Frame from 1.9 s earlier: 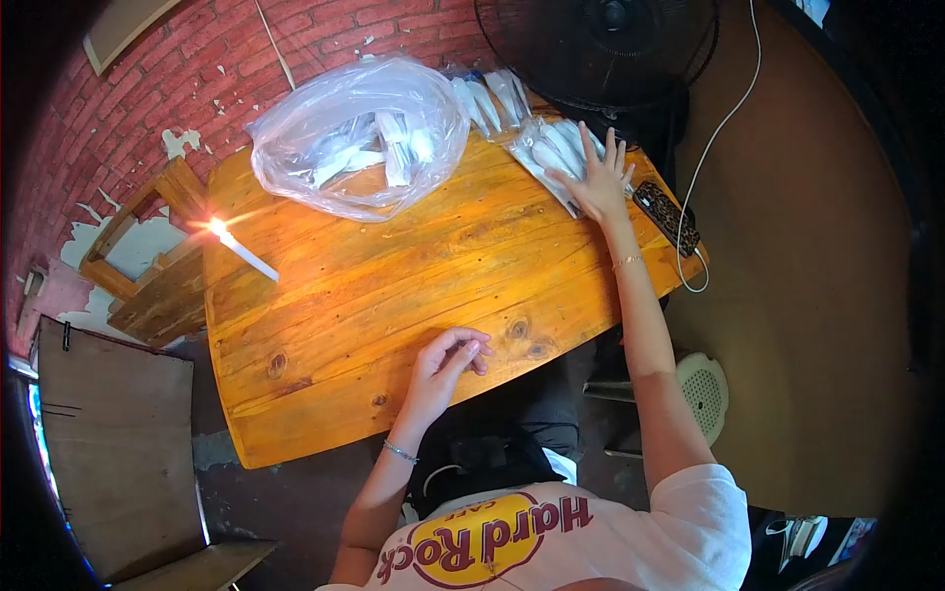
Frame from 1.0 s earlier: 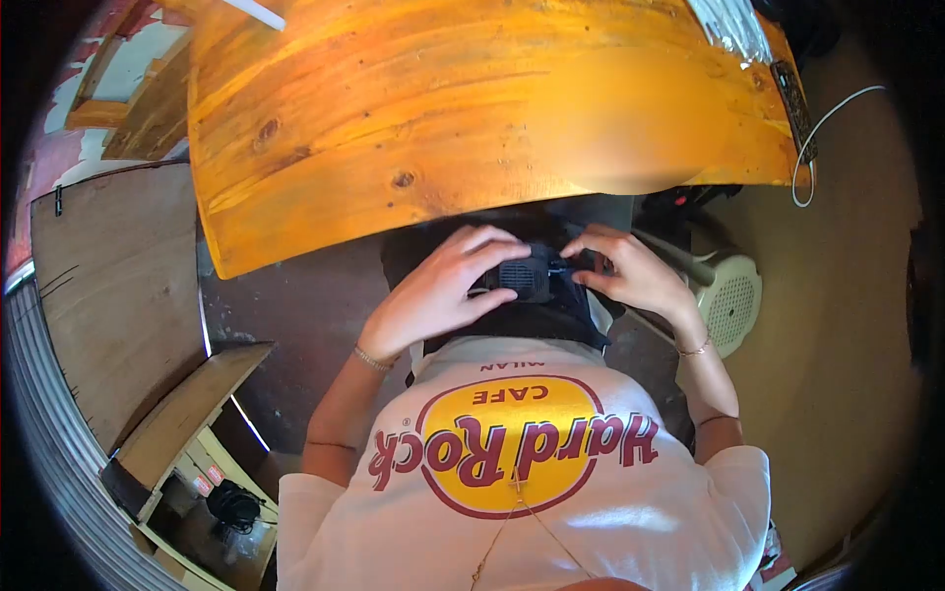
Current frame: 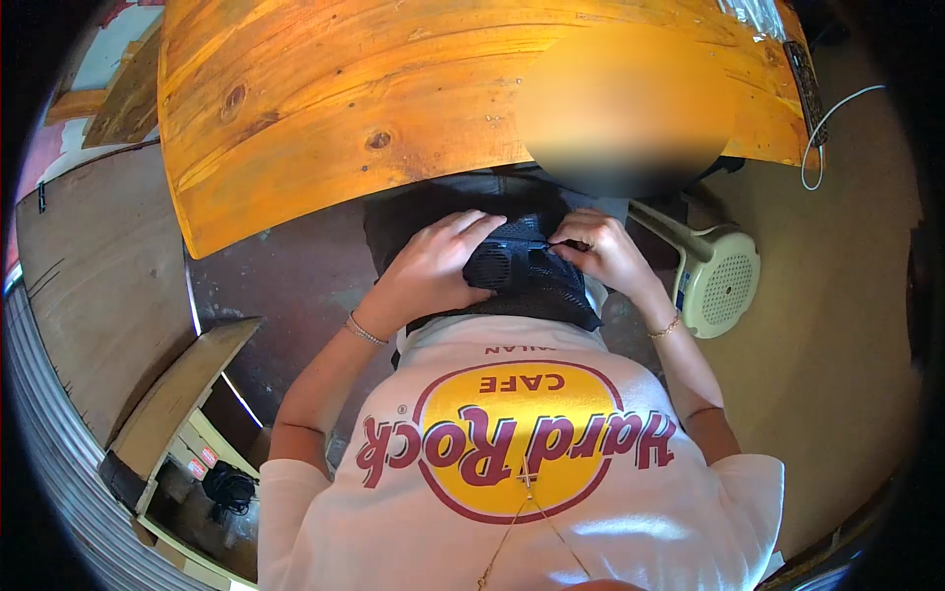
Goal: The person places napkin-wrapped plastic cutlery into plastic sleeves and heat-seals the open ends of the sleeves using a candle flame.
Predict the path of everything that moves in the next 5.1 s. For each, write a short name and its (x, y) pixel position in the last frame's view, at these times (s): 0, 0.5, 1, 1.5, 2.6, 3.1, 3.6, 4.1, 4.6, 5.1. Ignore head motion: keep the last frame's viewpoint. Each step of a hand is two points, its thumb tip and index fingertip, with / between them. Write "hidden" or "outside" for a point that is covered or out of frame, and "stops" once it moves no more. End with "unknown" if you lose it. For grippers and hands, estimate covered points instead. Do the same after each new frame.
left hand: (488, 286)/(503, 219) (535, 291)/(533, 208) (343, 158)/(360, 143) (373, 135)/(392, 127) outside (603, 29)/outside (651, 140)/(663, 15) (629, 116)/outside (664, 70)/outside outside/(511, 32)
right hand: (562, 253)/(561, 241) outside unknown

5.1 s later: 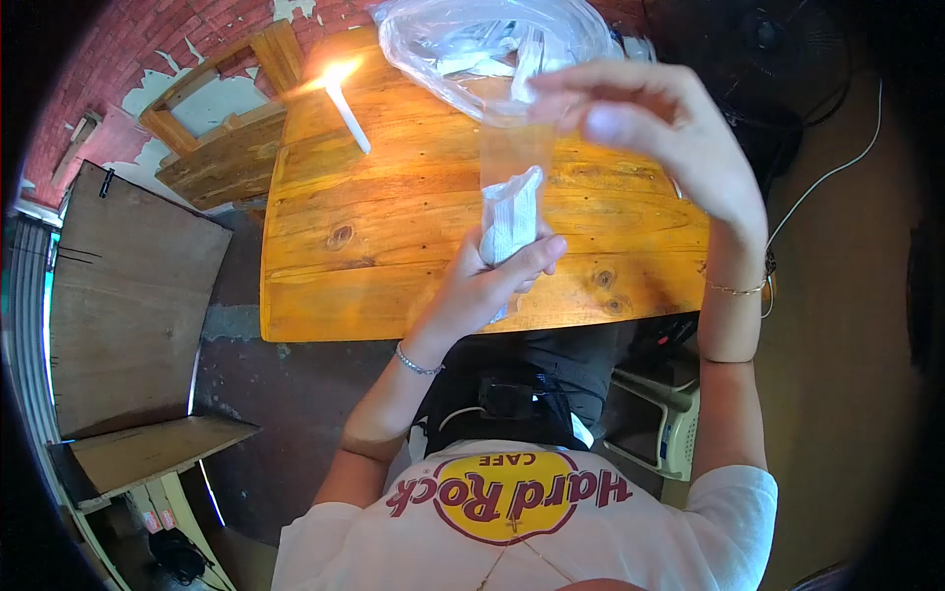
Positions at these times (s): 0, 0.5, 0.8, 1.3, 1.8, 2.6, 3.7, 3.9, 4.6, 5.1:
clear plastic sleeve of napkin-wrapped cutlery: (509, 229) (486, 236) (503, 249) (508, 254) (490, 210) (500, 214) (517, 169) (521, 166) (508, 175) (498, 157)
left hand: (550, 242)/(543, 258) (524, 281)/(552, 237) (519, 307)/(569, 280) (523, 296)/(585, 265) (461, 215)/(561, 231) (488, 225)/(555, 244) (524, 234)/(524, 236) (532, 243)/(531, 241) (531, 266)/(537, 236) (531, 119)/(520, 85)
right hand: (575, 112)/(552, 102) (551, 136)/(525, 80) (526, 130)/(500, 95) (543, 148)/(553, 137) (526, 48)/(494, 11) (530, 143)/(527, 140) (563, 84)/(586, 94) (541, 72)/(557, 91) (615, 69)/(555, 104) (576, 101)/(617, 127)

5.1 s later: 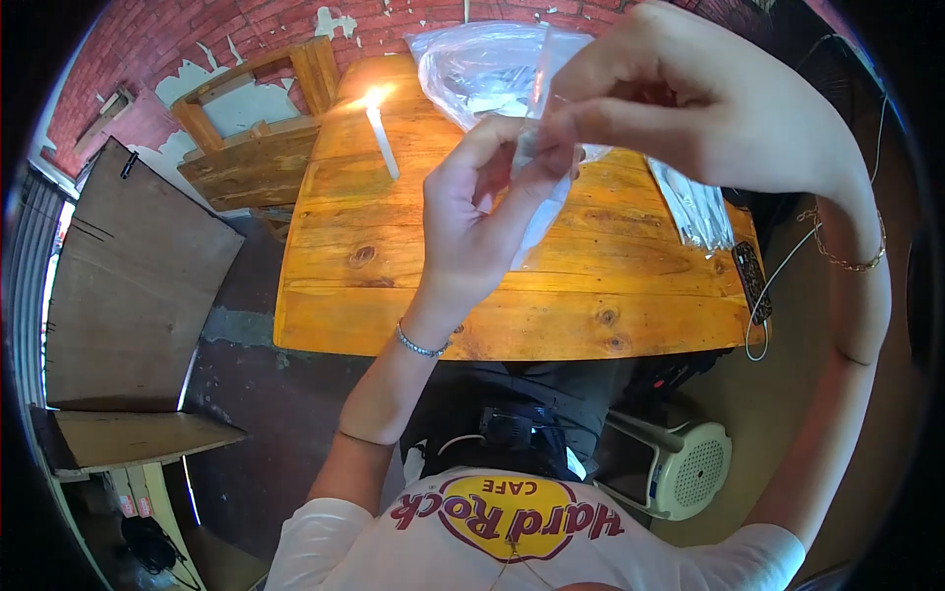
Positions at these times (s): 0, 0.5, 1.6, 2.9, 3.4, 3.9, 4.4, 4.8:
clear plastic sleeve of napkin-wrapped cutlery: (540, 199) (524, 216) (523, 211) (541, 238) (525, 232) (522, 262) (512, 273) (528, 250)
left hand: (564, 169)/(556, 139) (558, 209)/(571, 217) (543, 206)/(559, 201) (547, 308)/(560, 272) (525, 210)/(536, 199) (510, 221)/(516, 200) (493, 225)/(495, 193) (526, 228)/(513, 190)
right hand: (612, 168)/(636, 186) (549, 172)/(565, 175) (550, 131)/(579, 148) (577, 154)/(572, 150) (550, 165)/(548, 153) (558, 204)/(558, 190) (550, 209)/(546, 183) (531, 211)/(550, 206)

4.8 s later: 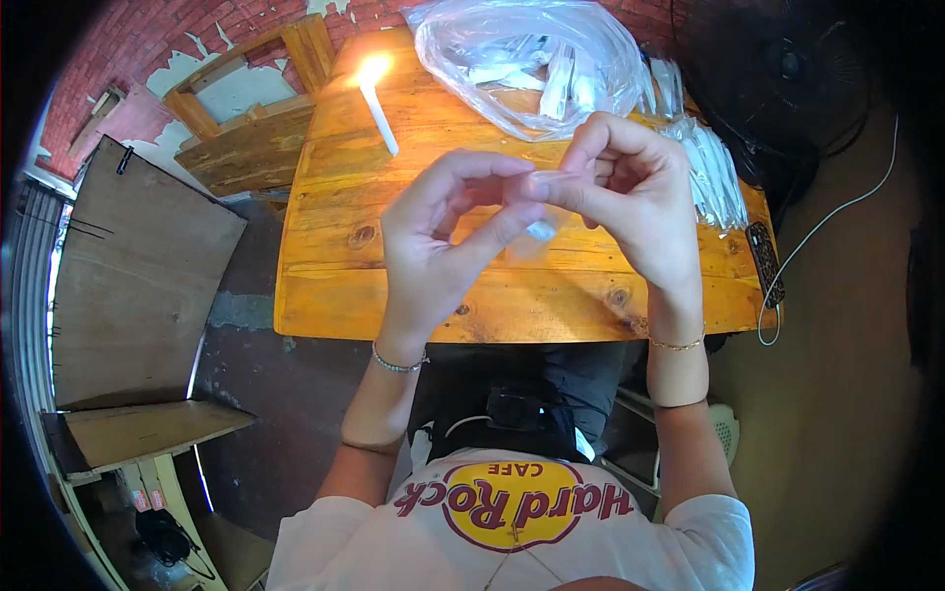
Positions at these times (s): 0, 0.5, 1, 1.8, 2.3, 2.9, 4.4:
clear plastic sleeve of napkin-wrapped cutlery: (536, 232) (502, 243) (525, 245) (527, 261) (544, 259) (531, 245) (492, 224)
left hand: (534, 208)/(519, 166) (492, 172)/(497, 159) (517, 188)/(512, 169) (488, 215)/(513, 210) (521, 222)/(533, 207) (521, 214)/(526, 194) (468, 181)/(468, 170)
right hand: (539, 189)/(562, 184) (546, 190)/(551, 177) (561, 189)/(557, 170) (588, 219)/(572, 213) (575, 236)/(576, 217) (569, 226)/(577, 208) (514, 155)/(506, 145)

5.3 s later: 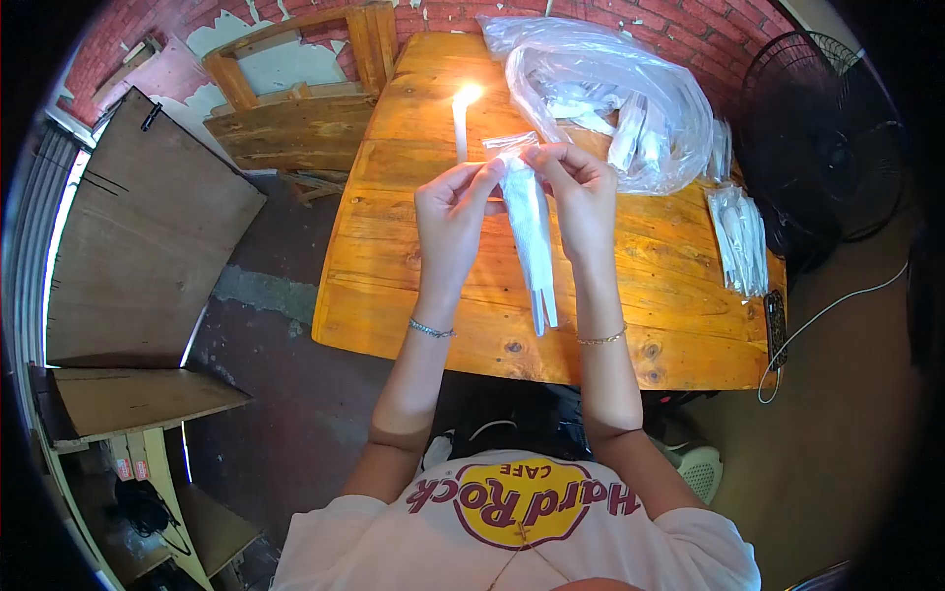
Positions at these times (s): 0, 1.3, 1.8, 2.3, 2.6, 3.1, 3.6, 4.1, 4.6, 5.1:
clear plastic sleeve of napkin-wrapped cutlery: (529, 229) (506, 189) (499, 189) (482, 190) (472, 192) (459, 194) (467, 189) (482, 192) (511, 192) (564, 216)
left hand: (496, 161)/(508, 164) (475, 116)/(479, 124) (462, 118)/(469, 124) (447, 117)/(453, 127) (433, 120)/(440, 129) (420, 120)/(428, 130) (429, 120)/(436, 128) (446, 120)/(453, 126) (483, 118)/(488, 128) (589, 231)/(595, 253)
right hand: (534, 149)/(526, 158) (510, 109)/(502, 120) (498, 112)/(492, 119) (480, 113)/(475, 118) (467, 113)/(464, 120) (451, 115)/(451, 123) (463, 113)/(461, 121) (487, 116)/(480, 126) (519, 110)/(512, 118) (625, 179)/(629, 168)

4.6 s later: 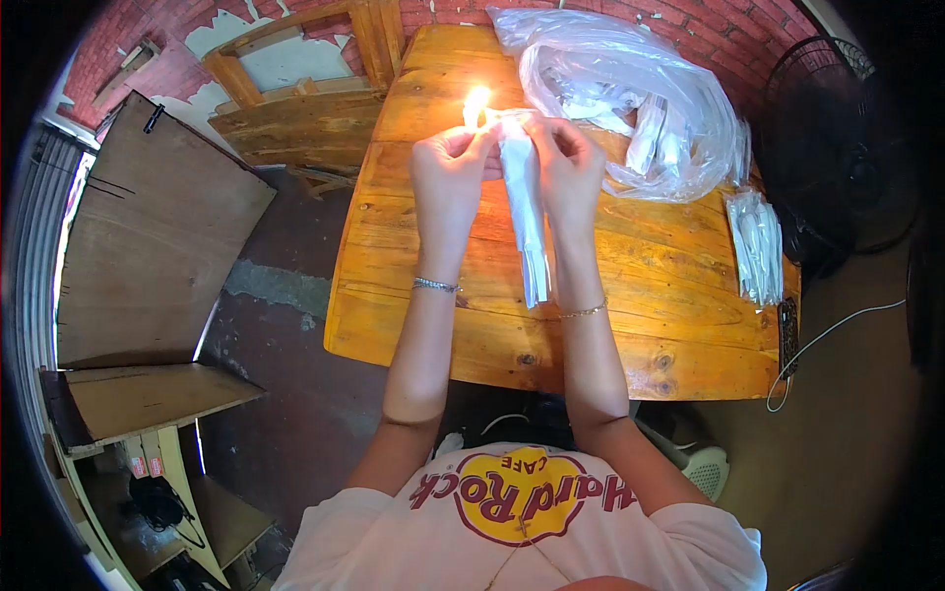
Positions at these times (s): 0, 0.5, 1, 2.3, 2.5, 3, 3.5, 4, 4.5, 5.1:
clear plastic sleeve of napkin-wrapped cutlery: (526, 207) (581, 238) (613, 333) (618, 346) (614, 351) (618, 346) (612, 353) (586, 323) (785, 256) (774, 256)
left hand: (496, 127)/(501, 137) (608, 256)/(613, 276) (624, 348)/(613, 368) (621, 364)/(611, 379) (619, 361)/(613, 377) (622, 361)/(618, 371) (630, 367)/(624, 363) (594, 306)/(606, 308) (573, 314)/(599, 322) (600, 333)/(606, 341)
right hand: (535, 119)/(527, 127) (649, 206)/(652, 192) (667, 326)/(672, 316) (696, 297)/(696, 288) (673, 342)/(678, 337) (677, 327)/(650, 316) (633, 330)/(639, 313) (594, 366)/(577, 358) (786, 288)/(786, 282) (747, 265)/(754, 246)

